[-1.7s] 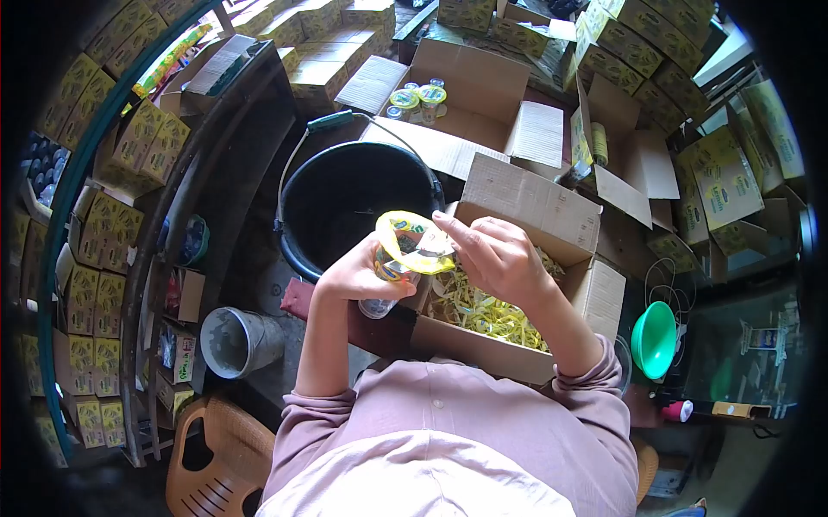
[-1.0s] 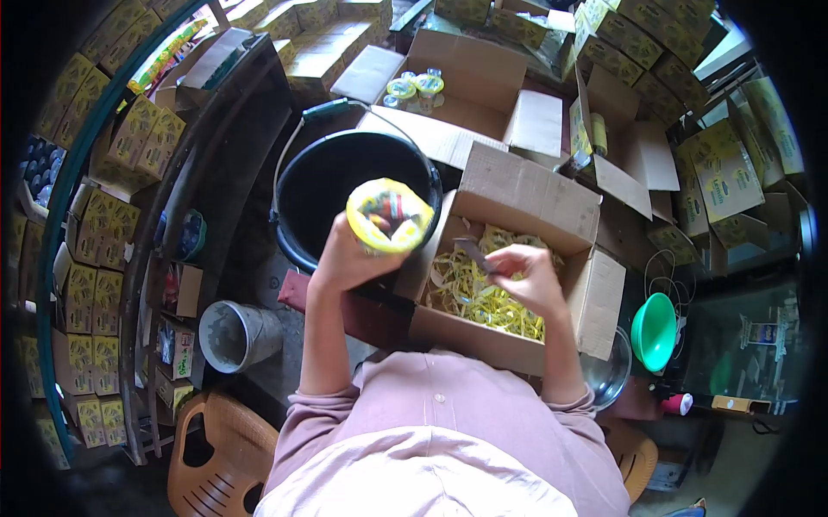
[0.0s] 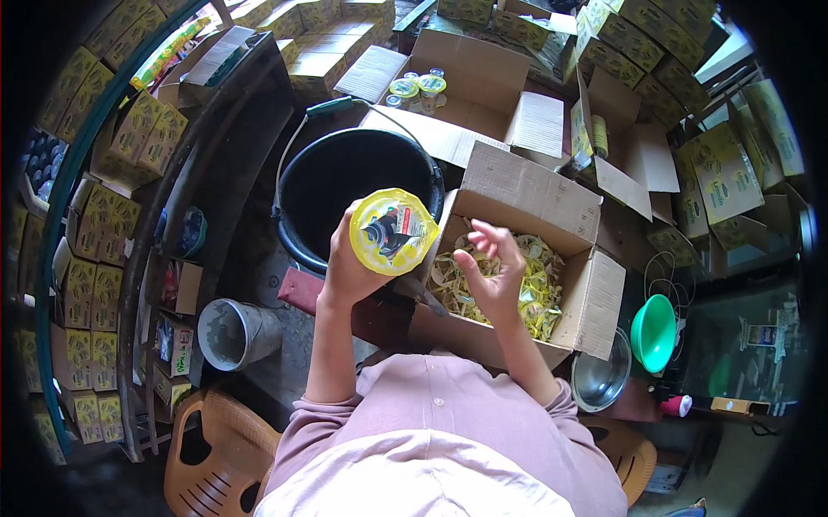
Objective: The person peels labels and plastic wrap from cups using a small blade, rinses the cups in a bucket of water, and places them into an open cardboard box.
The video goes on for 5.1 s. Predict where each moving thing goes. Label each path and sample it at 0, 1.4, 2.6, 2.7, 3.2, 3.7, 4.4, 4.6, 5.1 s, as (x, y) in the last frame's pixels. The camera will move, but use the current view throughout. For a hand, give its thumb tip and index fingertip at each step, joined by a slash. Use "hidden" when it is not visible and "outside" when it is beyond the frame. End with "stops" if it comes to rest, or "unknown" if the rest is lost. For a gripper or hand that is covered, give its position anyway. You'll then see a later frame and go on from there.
clear plastic cup with yellow rim: (392, 233) (369, 223) (370, 270) (372, 273) (363, 259) (381, 241) (400, 248) (391, 248) (385, 252)
printed strip of plastic lid film: hidden hidden (438, 255) (439, 258) (500, 191) hidden hidden hidden hidden
left hand: (412, 257)/(383, 209) (396, 242)/(382, 181) (365, 316)/(423, 238) (369, 320)/(424, 238) (353, 306)/(393, 227) (391, 285)/(396, 192) (427, 252)/(398, 199) (419, 242)/(390, 202) (410, 240)/(381, 217)
right hand: (455, 253)/(475, 226) (411, 237)/(418, 236) (469, 233)/(468, 232) (471, 231)/(470, 231) (514, 209)/(514, 210) (508, 263)/(514, 243) (432, 301)/(414, 286) (434, 306)/(417, 293) (438, 296)/(447, 276)

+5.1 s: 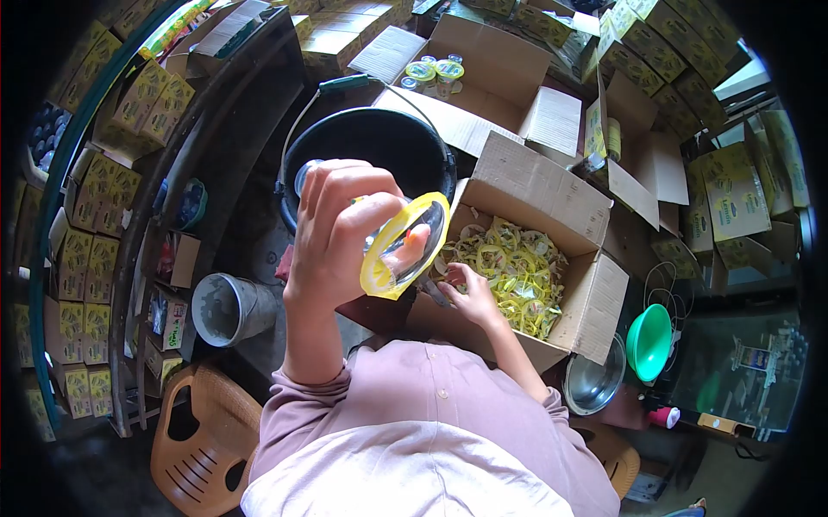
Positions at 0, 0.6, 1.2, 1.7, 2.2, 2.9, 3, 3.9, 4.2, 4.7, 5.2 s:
clear plastic cup with yellow rim: (400, 242) (387, 232) (381, 215) (406, 218) (425, 218) (441, 228) (439, 231) (449, 275) (442, 283) (448, 280) (456, 289)
small metal cutter blade: (433, 292) (426, 280) (461, 266) (538, 189) (522, 71) outside outside (672, 117) (716, 149) (747, 148) (735, 122)
left hand: (426, 229)/(401, 203) (428, 232)/(373, 180) (427, 242)/(369, 155) (432, 256)/(403, 170) (453, 261)/(423, 173) (451, 276)/(446, 190) (449, 276)/(448, 194) (423, 300)/(479, 254) (410, 263)/(479, 280) (434, 237)/(465, 305) (431, 246)/(453, 319)
right hand: (441, 286)/(451, 266) (431, 287)/(436, 270) (472, 281)/(467, 269) (530, 211)/(530, 207) (495, 222)/(493, 207) (488, 234)/(485, 221) (489, 238)/(482, 223) (493, 240)/(492, 211) (491, 249)/(491, 221) (488, 258)/(489, 226) (475, 258)/(478, 227)

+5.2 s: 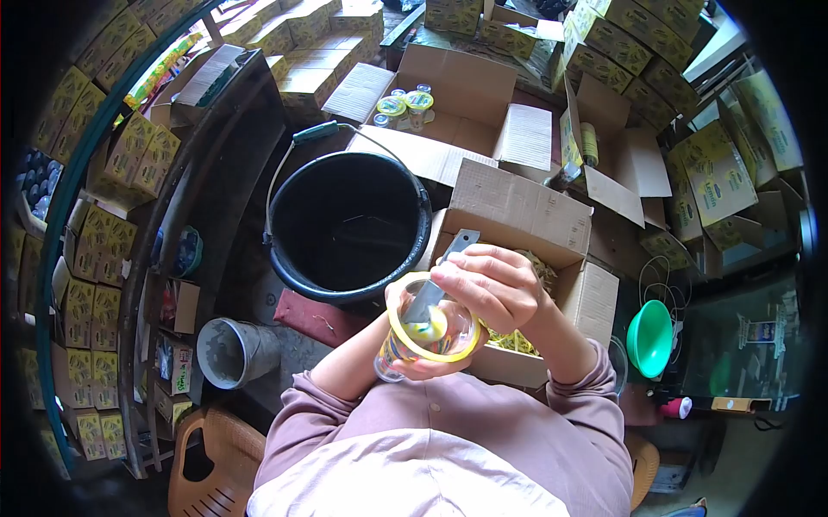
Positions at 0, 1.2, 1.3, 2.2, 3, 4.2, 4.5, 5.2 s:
clear plastic cup with yellow rim: (427, 326) (433, 339) (433, 338) (423, 343) (382, 280) (426, 273) (444, 278) (370, 238)
small metal cutter blade: (441, 275) (451, 287) (451, 287) (496, 232) (414, 320) (420, 329) stops
left hand: (402, 288)/(424, 354) (395, 306)/(454, 378) (395, 305)/(452, 379) (374, 345)/(459, 359) (409, 300)/(382, 246) (436, 296)/(427, 241) (447, 289)/(449, 243) (402, 254)/(364, 210)
right hand: (440, 297)/(434, 272) (456, 308)/(458, 293) (455, 307)/(456, 293) (499, 238)/(500, 228) (415, 316)/(433, 286) (501, 271)/(515, 249) (443, 270)/(446, 259) (506, 296)/(515, 299)

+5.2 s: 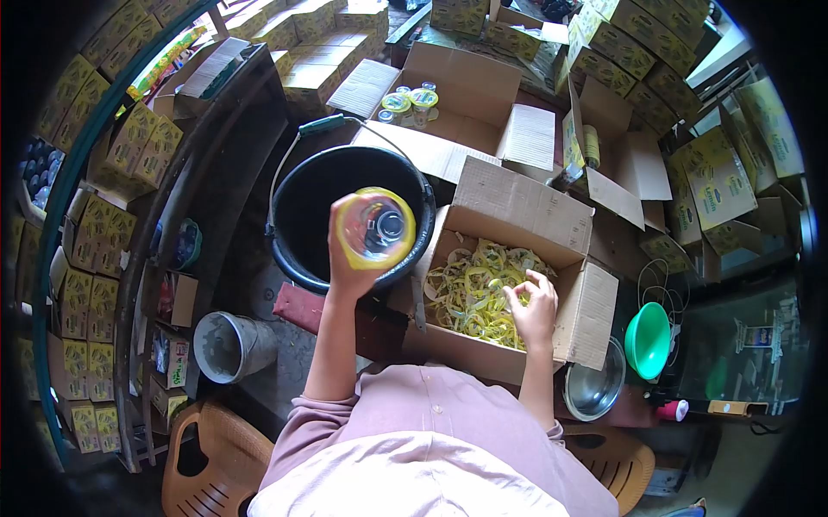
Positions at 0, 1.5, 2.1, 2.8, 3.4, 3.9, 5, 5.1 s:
clear plastic cup with yellow rim: (376, 229) (370, 233) (397, 223) (413, 245) (417, 241) (420, 237) (432, 243) (427, 239)
small metal cutter blade: (418, 302) (482, 291) (492, 269) (474, 266) (474, 248) (466, 241) (486, 212) (491, 218)
left hand: (408, 246)/(371, 200) (378, 224)/(354, 205) (398, 249)/(367, 198) (435, 291)/(368, 202) (444, 277)/(379, 224) (435, 276)/(386, 231) (449, 278)/(402, 245) (445, 273)/(399, 238)
right hand: (508, 293)/(517, 296) (480, 286)/(483, 277) (487, 263)/(494, 242) (465, 268)/(477, 252) (461, 271)/(477, 255) (458, 268)/(470, 253) (472, 250)/(486, 239) (475, 255)/(489, 247)

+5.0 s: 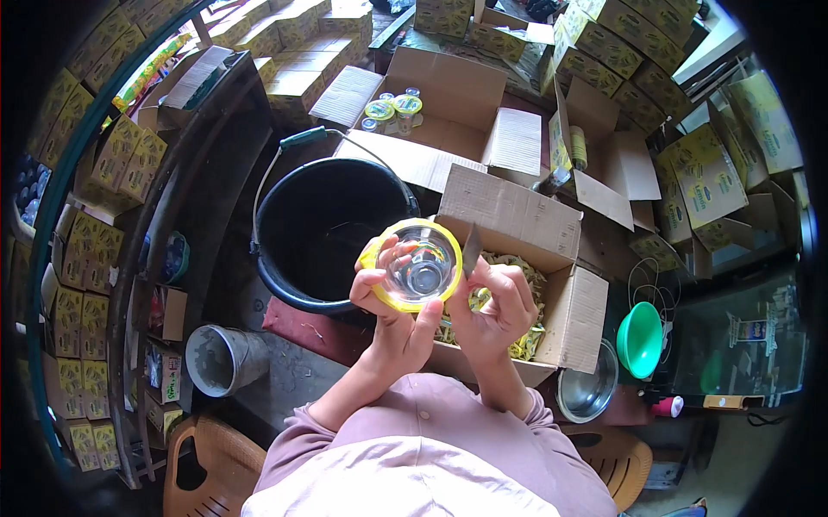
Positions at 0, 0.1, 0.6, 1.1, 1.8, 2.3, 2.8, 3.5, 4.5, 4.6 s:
clear plastic cup with yellow rim: (417, 266) (411, 263) (429, 267) (436, 271) (444, 276) (454, 287) (463, 288) (477, 297) (479, 311) (481, 314)
small metal cutter blade: (470, 253) (474, 260) (480, 259) (485, 266) (495, 267) (503, 266) (517, 279) (524, 289) stops
left hand: (435, 300)/(386, 270) (430, 296)/(383, 264) (445, 300)/(400, 267) (449, 304)/(406, 271) (452, 312)/(416, 272) (451, 324)/(426, 276) (454, 321)/(436, 264) (473, 331)/(453, 275) (468, 341)/(464, 282) (467, 341)/(466, 281)
right hand: (458, 272)/(472, 262) (461, 277)/(475, 270) (469, 276)/(480, 267) (475, 281)/(486, 272) (483, 285)/(495, 278) (491, 286)/(505, 279) (506, 297)/(519, 288) (514, 307)/(526, 301) stops

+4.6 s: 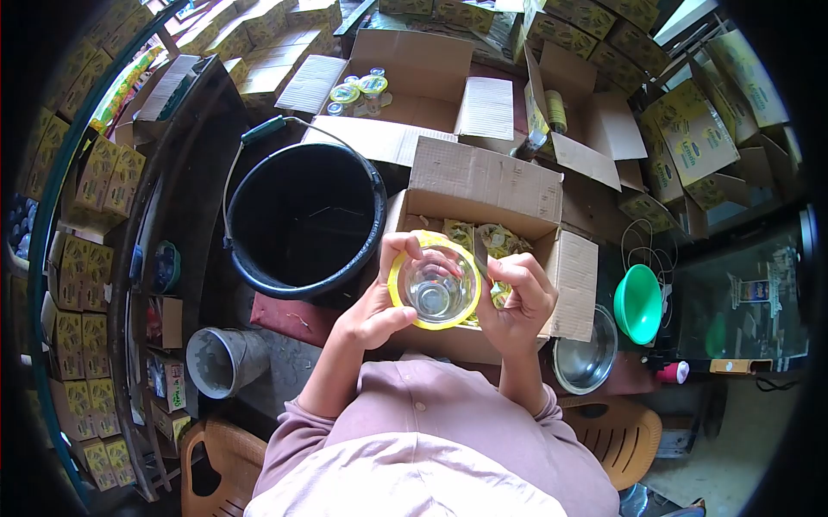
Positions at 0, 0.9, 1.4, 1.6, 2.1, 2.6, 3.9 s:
clear plastic cup with yellow rim: (435, 280) (434, 275) (436, 269) (428, 272) (433, 267) (427, 250) (437, 272)
left hand: (419, 311)/(417, 247) (458, 312)/(436, 243) (456, 311)/(430, 229) (448, 315)/(428, 224) (435, 305)/(435, 221) (447, 284)/(405, 210) (446, 309)/(426, 231)
right hand: (476, 275)/(483, 264) (478, 277)/(484, 261) (479, 270)/(486, 250) (474, 271)/(478, 251) (479, 270)/(480, 247) (471, 267)/(480, 249) (478, 269)/(484, 253)

